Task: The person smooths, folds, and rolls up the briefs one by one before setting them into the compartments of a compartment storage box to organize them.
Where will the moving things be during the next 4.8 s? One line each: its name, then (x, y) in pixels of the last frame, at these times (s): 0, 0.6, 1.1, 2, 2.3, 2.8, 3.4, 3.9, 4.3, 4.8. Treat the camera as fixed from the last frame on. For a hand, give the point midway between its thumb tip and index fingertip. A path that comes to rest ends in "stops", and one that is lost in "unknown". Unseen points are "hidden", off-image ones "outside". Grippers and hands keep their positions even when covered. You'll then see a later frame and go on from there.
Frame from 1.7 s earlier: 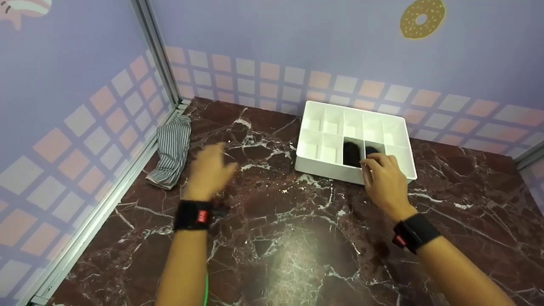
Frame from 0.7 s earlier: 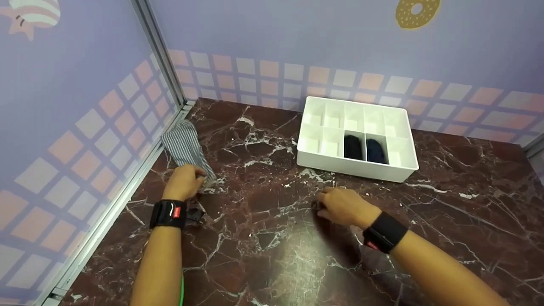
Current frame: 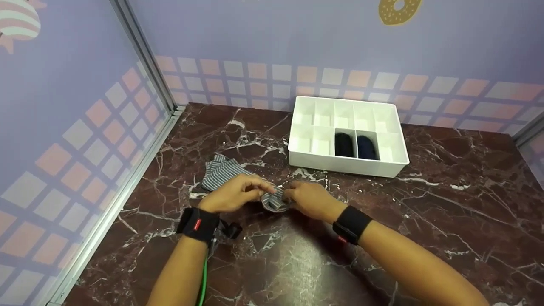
grey striped briefs: (238, 178) (281, 191) (304, 204) (307, 214) (319, 232) (325, 237) (324, 221) (341, 217) (336, 215) (338, 224)
left hand: (265, 190) (244, 191) (270, 230) (277, 248) (310, 284) (310, 196) (299, 191) (288, 200) (311, 209) (283, 222)
right hand: (284, 200) (338, 195) (352, 191) (351, 190) (341, 184) (337, 187) (340, 222) (370, 194) (352, 219) (371, 231)

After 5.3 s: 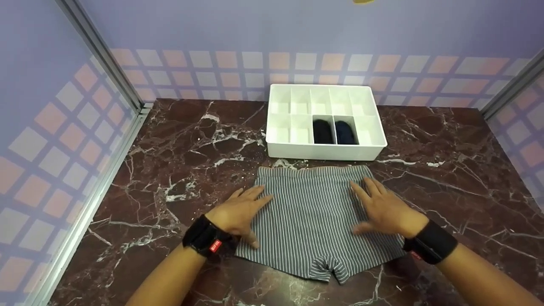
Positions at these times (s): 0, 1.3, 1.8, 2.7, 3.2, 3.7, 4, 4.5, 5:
grey striped briefs: (319, 219) (313, 216) (311, 220) (336, 220) (354, 212) (358, 210) (359, 212) (363, 218) (360, 222)
left hand: (263, 216) (240, 216) (235, 228) (288, 226) (361, 223) (393, 238) (392, 249) (355, 252) (329, 261)
right hand: (348, 204) (285, 168) (262, 165) (299, 153) (345, 149) (366, 160) (371, 169) (370, 166) (327, 180)

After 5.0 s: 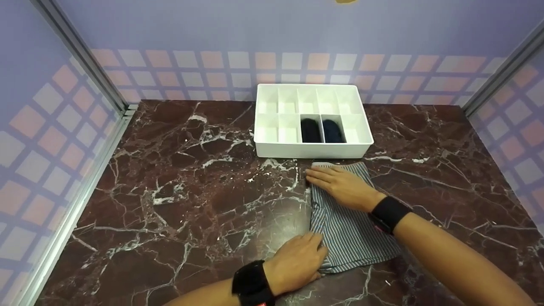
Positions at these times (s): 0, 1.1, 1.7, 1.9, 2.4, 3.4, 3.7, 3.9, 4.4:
grey striped briefs: (348, 218) (346, 215) (344, 217) (344, 217) (335, 218) (302, 212) stops
left hand: (319, 259) (321, 265) (316, 263) (314, 263) (292, 253) (267, 205) (269, 199) (270, 195) (270, 212)
right hand: (316, 178) (343, 169) (353, 171) (352, 171) (354, 176) (344, 205) (339, 212) (336, 214) (337, 219)

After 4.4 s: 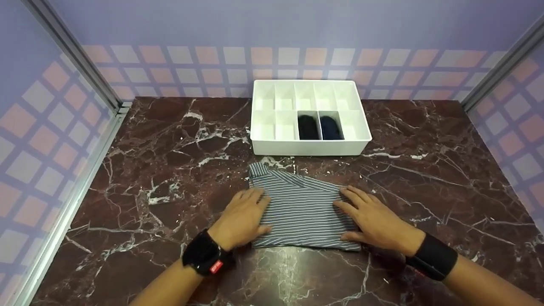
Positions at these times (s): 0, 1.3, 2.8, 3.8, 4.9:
grey striped briefs: (302, 212) (300, 211) (300, 183) (293, 181) (301, 199)
left hand: (268, 211) (253, 235) (257, 163) (262, 176) (279, 232)
right hand: (335, 217) (346, 230) (335, 157) (311, 172) (311, 175)

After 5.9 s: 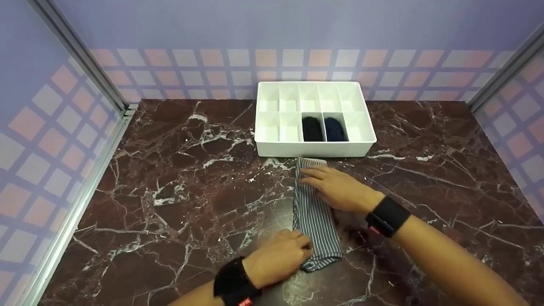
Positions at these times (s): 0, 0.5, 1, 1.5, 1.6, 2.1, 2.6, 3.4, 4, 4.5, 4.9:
grey striped briefs: (314, 214) (312, 206) (311, 203) (311, 201) stops
left hand: (304, 254) (303, 243) (301, 229) (302, 233) (301, 235) (294, 232) (300, 223) (297, 221) stops
right hand: (306, 184) (319, 245) (315, 236) (317, 228) (317, 227) (317, 236) (316, 226) (318, 221) (318, 219) (314, 224) (316, 223)

